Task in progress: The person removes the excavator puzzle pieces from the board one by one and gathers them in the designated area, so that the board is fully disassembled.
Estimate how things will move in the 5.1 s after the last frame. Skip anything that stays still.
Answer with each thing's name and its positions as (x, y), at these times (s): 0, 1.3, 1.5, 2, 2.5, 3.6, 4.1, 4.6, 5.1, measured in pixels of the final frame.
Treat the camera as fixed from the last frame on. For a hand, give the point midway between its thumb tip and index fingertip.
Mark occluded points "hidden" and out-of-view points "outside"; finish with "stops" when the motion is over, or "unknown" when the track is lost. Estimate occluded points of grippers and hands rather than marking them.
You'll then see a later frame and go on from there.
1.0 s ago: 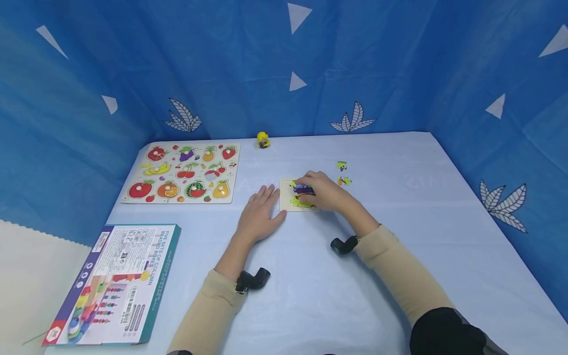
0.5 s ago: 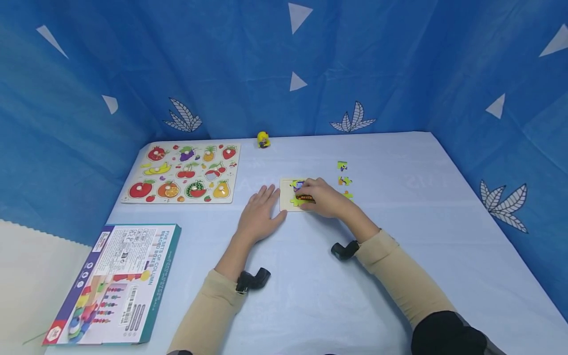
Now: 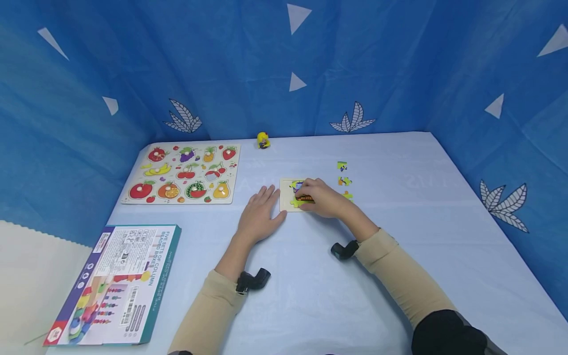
green puzzle piece with excavator track: (299, 202) (299, 203) (299, 203) (299, 201) (299, 199) (306, 196) (351, 194) (373, 197) (372, 196)
right hand: (296, 204) (297, 203) (297, 203) (296, 202) (296, 198) (303, 196) (349, 194) (373, 197) (372, 197)

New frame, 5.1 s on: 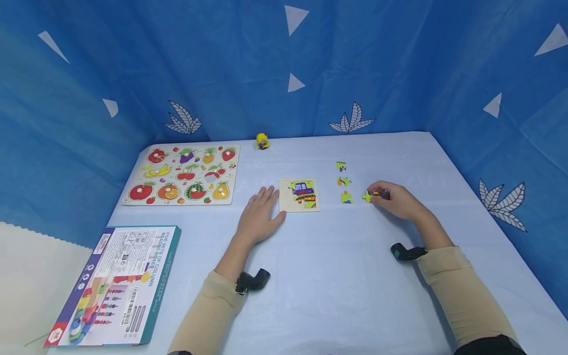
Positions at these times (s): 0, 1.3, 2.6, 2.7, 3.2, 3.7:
right hand: (371, 197) (305, 198) (293, 197) stops

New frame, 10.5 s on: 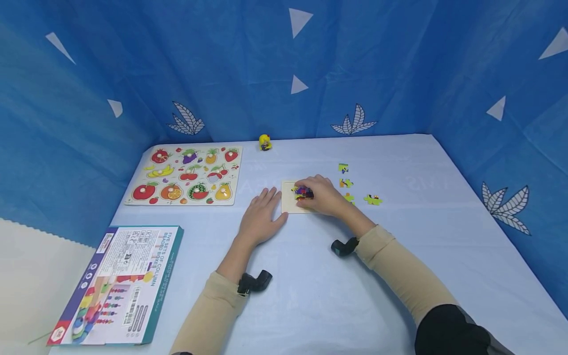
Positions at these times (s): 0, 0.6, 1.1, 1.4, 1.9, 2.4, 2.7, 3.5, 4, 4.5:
purple and red puzzle piece: (304, 192) (322, 181) (364, 175) (371, 176) stops
right hand: (295, 195) (316, 183) (358, 175) (366, 176) (368, 177) (370, 177) (370, 178) (332, 175) (297, 186) (295, 190)

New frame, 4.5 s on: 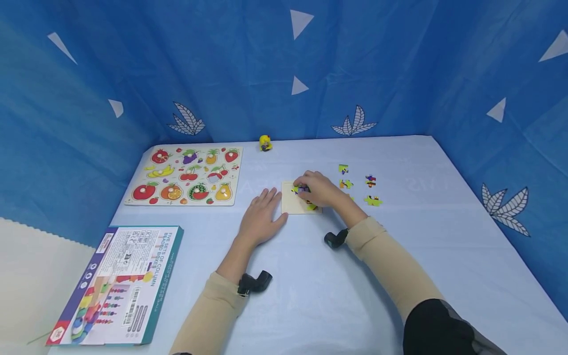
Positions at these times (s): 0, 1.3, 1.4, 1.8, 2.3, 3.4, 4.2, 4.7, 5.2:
green puzzle piece with purple cab: (300, 189) (300, 185) (302, 184) (320, 172) (360, 158) (365, 165) stops
right hand: (295, 190) (295, 188) (297, 186) (315, 173) (356, 157) (365, 166) (355, 162) (315, 185) (308, 205)

